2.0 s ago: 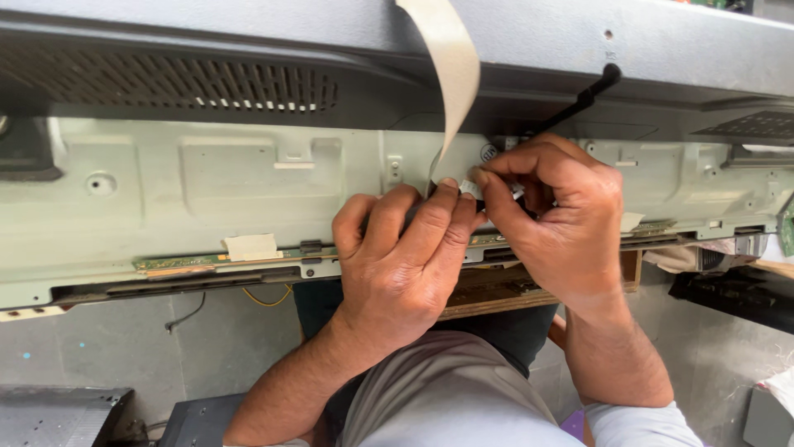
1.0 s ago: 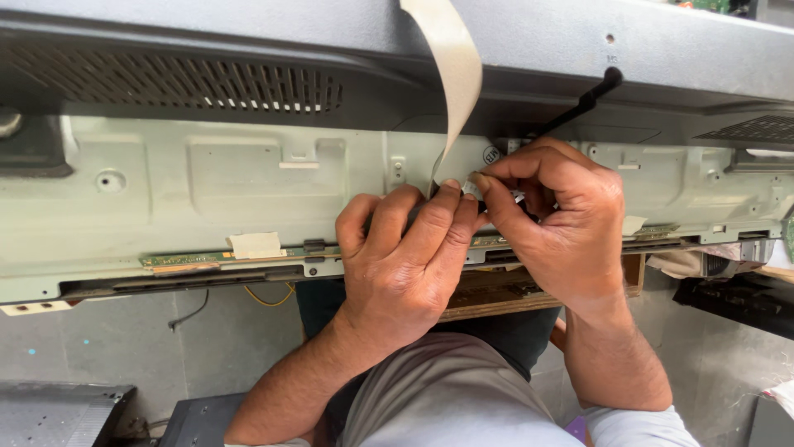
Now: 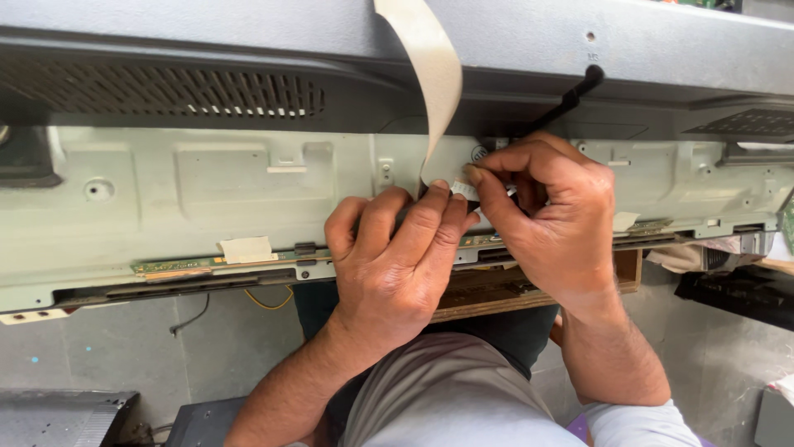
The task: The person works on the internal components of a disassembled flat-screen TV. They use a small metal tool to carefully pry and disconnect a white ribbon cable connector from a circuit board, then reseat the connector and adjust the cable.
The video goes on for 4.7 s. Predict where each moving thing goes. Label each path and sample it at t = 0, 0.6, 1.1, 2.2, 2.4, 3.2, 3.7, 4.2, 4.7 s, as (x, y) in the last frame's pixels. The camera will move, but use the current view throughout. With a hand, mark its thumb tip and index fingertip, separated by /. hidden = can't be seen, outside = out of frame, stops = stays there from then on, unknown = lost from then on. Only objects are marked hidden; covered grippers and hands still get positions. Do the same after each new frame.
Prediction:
white flat ribbon cable: (438, 122) (439, 121) (441, 122) (440, 121) (442, 119) (406, 134) (387, 145) (377, 134) (392, 123)
small metal blade tool: (501, 186) (498, 186) (497, 187) (496, 189) (508, 184) (505, 176) (605, 215) hidden hidden
left hand: (467, 221)/(455, 194) (467, 221)/(454, 193) (465, 222)/(455, 193) (467, 223)/(456, 193) (470, 222)/(455, 193) (459, 218)/(449, 194) (448, 211)/(442, 194) (440, 203)/(432, 187) (446, 212)/(440, 193)
right hand: (479, 174)/(485, 168) (476, 177)/(482, 169) (475, 178)/(481, 170) (477, 176)/(482, 168) (485, 173)/(490, 167) (500, 183)/(508, 174) (607, 237)/(608, 207) (557, 268)/(551, 262) (516, 257)/(546, 225)

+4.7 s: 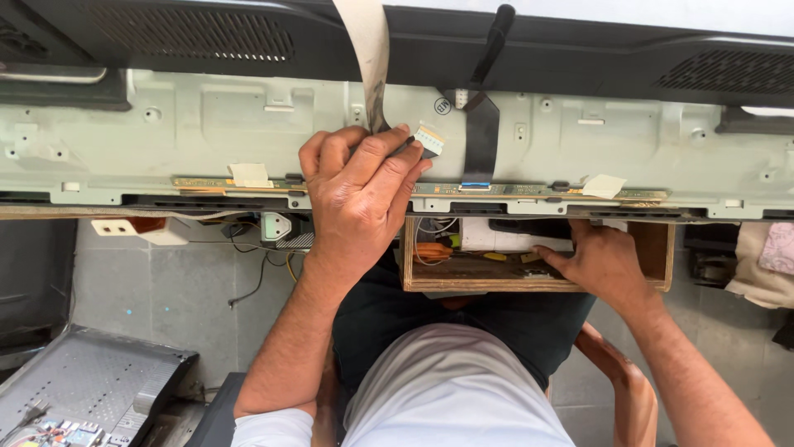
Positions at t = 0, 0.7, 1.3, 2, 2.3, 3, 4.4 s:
white flat ribbon cable: (375, 81) (372, 86) (359, 104) (362, 102) (362, 103) (362, 104) (358, 110)
left hand: (427, 165)/(418, 145) (427, 164)/(415, 148) (421, 165)/(411, 153) (422, 166)/(415, 148) (422, 167)/(414, 149) (423, 166)/(415, 151) (414, 174)/(408, 158)
right hand: (535, 248)/(572, 218) (544, 264)/(542, 206) (522, 228)/(530, 205) (529, 218)/(532, 193) (529, 223)/(528, 200) (529, 220)/(529, 196) (554, 243)/(535, 228)

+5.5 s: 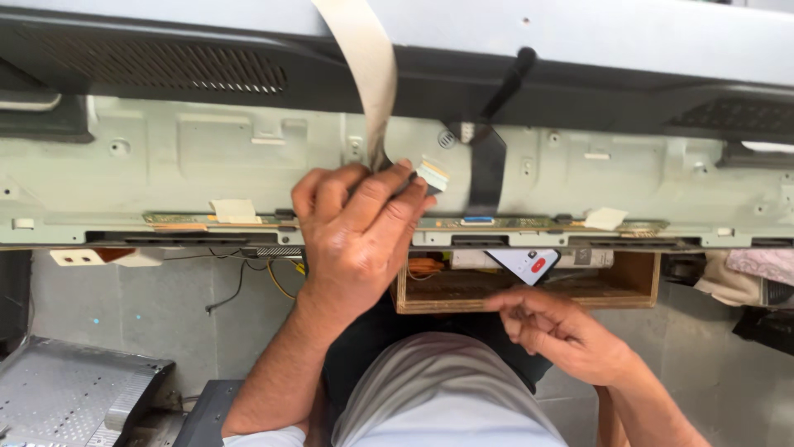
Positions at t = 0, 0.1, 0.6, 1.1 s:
white flat ribbon cable: (377, 109) (383, 110) (386, 109) (392, 103)
wooden drawer: (528, 283) (528, 283) (529, 286) (526, 263)
right hand: (517, 333)/(497, 318) (502, 338)/(494, 338) (484, 309)/(481, 302) (485, 269)/(486, 267)

